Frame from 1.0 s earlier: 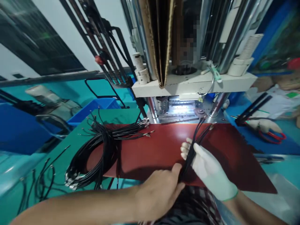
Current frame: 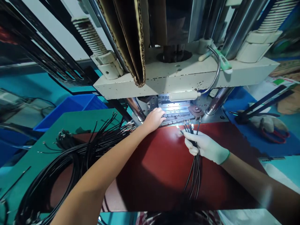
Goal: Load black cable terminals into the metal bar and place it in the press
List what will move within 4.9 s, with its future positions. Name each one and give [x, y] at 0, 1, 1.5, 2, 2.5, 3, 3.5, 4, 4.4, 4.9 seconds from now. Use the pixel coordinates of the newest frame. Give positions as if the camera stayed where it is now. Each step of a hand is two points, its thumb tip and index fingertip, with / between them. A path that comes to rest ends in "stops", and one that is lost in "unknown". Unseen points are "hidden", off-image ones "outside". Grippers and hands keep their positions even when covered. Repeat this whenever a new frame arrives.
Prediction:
bunch of black cables with metal terminals: [194, 184] [188, 205] [188, 203] [189, 199] [188, 197] [190, 202] [190, 200] stops
long slotted metal bar: [171, 119] [174, 138] [175, 137] [171, 135] [171, 137] [173, 136] [170, 135] [169, 135] [169, 135] [171, 137]
left hand: [165, 118]/[165, 115] [174, 134]/[174, 142] [176, 135]/[174, 143] [172, 133]/[169, 141] [173, 135]/[171, 142] [175, 136]/[172, 144] [173, 135]/[169, 143] [171, 134]/[168, 142] [171, 134]/[168, 142] [173, 136]/[170, 144]
right hand: [183, 132]/[180, 137] [172, 155]/[179, 164] [172, 159]/[175, 167] [178, 145]/[177, 149] [172, 149]/[176, 158] [172, 154]/[176, 164] [175, 144]/[175, 146] [179, 141]/[181, 138] [174, 148]/[174, 143] [170, 148]/[178, 158]

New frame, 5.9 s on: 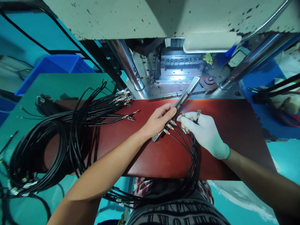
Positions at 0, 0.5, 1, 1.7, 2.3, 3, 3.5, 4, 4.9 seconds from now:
long slotted metal bar: [176, 108] [181, 112] [177, 108] [176, 109] [181, 114] [179, 112] [177, 112] [178, 115] [174, 110]
left hand: [179, 109]/[174, 117] [183, 116]/[175, 121] [180, 109]/[171, 116] [177, 108]/[172, 117] [183, 116]/[174, 123] [181, 114]/[173, 119] [180, 113]/[174, 120] [181, 118]/[172, 122] [178, 111]/[173, 117]
right hand: [181, 118]/[183, 127] [178, 123]/[185, 133] [185, 127]/[189, 120] [193, 115]/[186, 123] [184, 119]/[188, 124] [187, 116]/[189, 118] [189, 114]/[193, 124] [187, 115]/[192, 125] [207, 124]/[205, 126]

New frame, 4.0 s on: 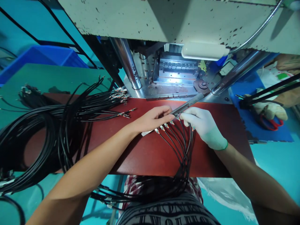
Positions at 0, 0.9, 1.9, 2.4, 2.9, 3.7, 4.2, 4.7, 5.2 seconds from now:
bunch of black cables with metal terminals: [183, 175] [182, 176] [185, 180] [189, 177] [189, 174] stops
long slotted metal bar: [173, 114] [169, 109] [157, 106] [172, 114] [172, 115] stops
left hand: [176, 116]/[168, 120] [173, 110]/[169, 116] [155, 105]/[158, 110] [176, 114]/[170, 121] [176, 117]/[166, 120] stops
right hand: [181, 114]/[185, 124] [200, 122]/[197, 125] [295, 87]/[258, 114] [189, 114]/[194, 121] [185, 114]/[191, 121] [183, 114]/[190, 122] [183, 114]/[190, 121] [185, 113]/[189, 121] [188, 116]/[188, 118]

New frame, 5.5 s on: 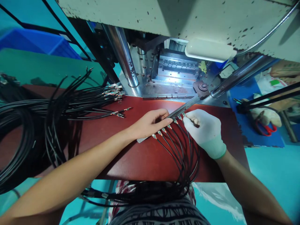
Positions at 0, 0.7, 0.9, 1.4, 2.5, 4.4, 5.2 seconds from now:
bunch of black cables with metal terminals: [186, 179] [183, 180] [183, 181] [183, 183] [174, 172] [179, 162] [157, 174]
long slotted metal bar: [169, 119] [168, 119] [167, 119] [168, 120] [181, 108] [175, 109] [173, 103]
left hand: [174, 120]/[162, 124] [174, 120]/[162, 123] [174, 119]/[162, 123] [175, 119]/[166, 124] [174, 111]/[173, 108] [182, 80]/[182, 77] [72, 186]/[71, 188]
right hand: [187, 118]/[187, 122] [185, 119]/[188, 124] [185, 118]/[189, 124] [170, 131]/[173, 136] [193, 108]/[191, 103] [196, 106]/[193, 103] [193, 106]/[192, 102]

